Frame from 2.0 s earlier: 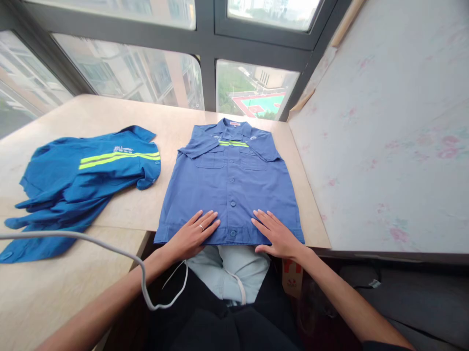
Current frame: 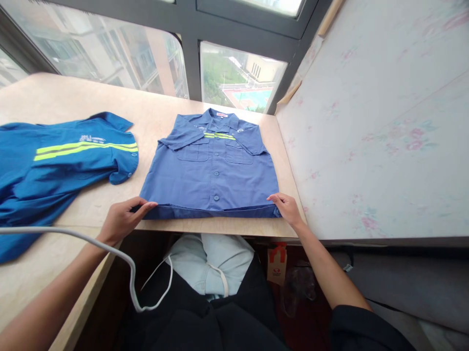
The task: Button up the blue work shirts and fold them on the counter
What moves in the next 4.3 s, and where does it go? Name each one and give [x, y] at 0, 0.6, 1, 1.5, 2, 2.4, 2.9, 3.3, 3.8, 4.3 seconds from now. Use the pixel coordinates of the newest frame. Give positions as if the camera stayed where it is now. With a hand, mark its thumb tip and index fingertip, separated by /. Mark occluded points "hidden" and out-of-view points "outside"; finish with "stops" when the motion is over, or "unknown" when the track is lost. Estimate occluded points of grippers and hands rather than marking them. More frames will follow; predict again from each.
periwinkle blue short-sleeved work shirt: [214, 166] [214, 173] [211, 187] [204, 181] [201, 185] [207, 166] [207, 161] [208, 165] stops
left hand: [155, 206]/[150, 210] [143, 205]/[140, 217] [108, 232]/[117, 234] unknown
right hand: [271, 196]/[267, 201] [285, 210]/[268, 214] [298, 246]/[291, 233] [308, 193]/[304, 198] [309, 180]/[306, 184] [274, 136]/[274, 139] [254, 129]/[257, 132] [255, 134]/[257, 138] [245, 130]/[245, 130] [226, 146]/[228, 137]

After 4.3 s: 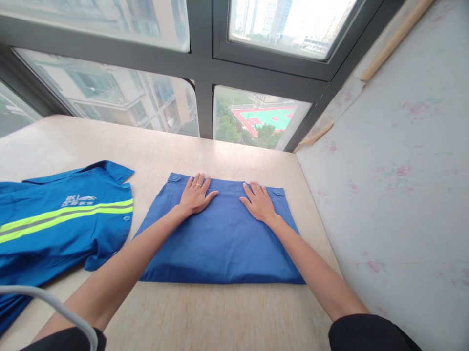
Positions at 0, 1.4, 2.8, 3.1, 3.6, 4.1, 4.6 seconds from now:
periwinkle blue short-sleeved work shirt: [224, 232] [224, 232] [224, 232] [226, 248] [237, 317] stops
left hand: [216, 192]/[210, 177] [204, 225]/[201, 209] [151, 256]/[149, 231] [150, 257]/[148, 231] [150, 257]/[151, 232] [138, 269]/[128, 251] [101, 319]/[113, 298]
right hand: [241, 198]/[244, 184] [239, 212]/[247, 197] [306, 277]/[311, 253] [316, 282]/[310, 276] [326, 284]/[318, 280] [251, 266]/[252, 241] [258, 293]/[258, 259]

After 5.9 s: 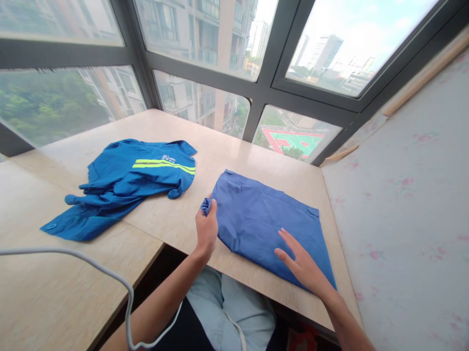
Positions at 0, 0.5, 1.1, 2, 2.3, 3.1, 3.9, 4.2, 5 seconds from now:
periwinkle blue short-sleeved work shirt: [267, 229] [272, 226] [261, 229] [251, 219] [258, 221] [261, 222] stops
left hand: [214, 200]/[215, 197] [254, 220]/[254, 203] [229, 223]/[230, 206] [286, 257]/[287, 234] [293, 257]/[293, 237] [293, 271]/[295, 251] [295, 288]/[296, 256] [295, 287]/[297, 257] [301, 306]/[302, 274]
right hand: [277, 249]/[277, 232] [239, 178]/[247, 178] [237, 176]/[238, 174] [257, 184]/[260, 183] [265, 187]/[266, 186] [280, 191]/[278, 190] [282, 190]/[283, 188] [278, 203]/[280, 194] [267, 208]/[277, 199]

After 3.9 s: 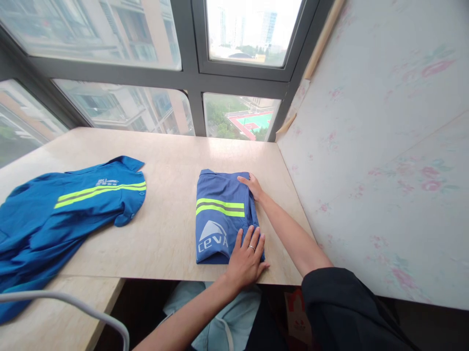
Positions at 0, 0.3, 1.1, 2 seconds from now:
left hand: [269, 265]/[265, 236] [269, 264]/[265, 236] [272, 281]/[270, 252] [189, 259]/[205, 249]
right hand: [238, 178]/[241, 175] [239, 192]/[240, 182] [232, 199]/[240, 187] [233, 201]/[240, 188]

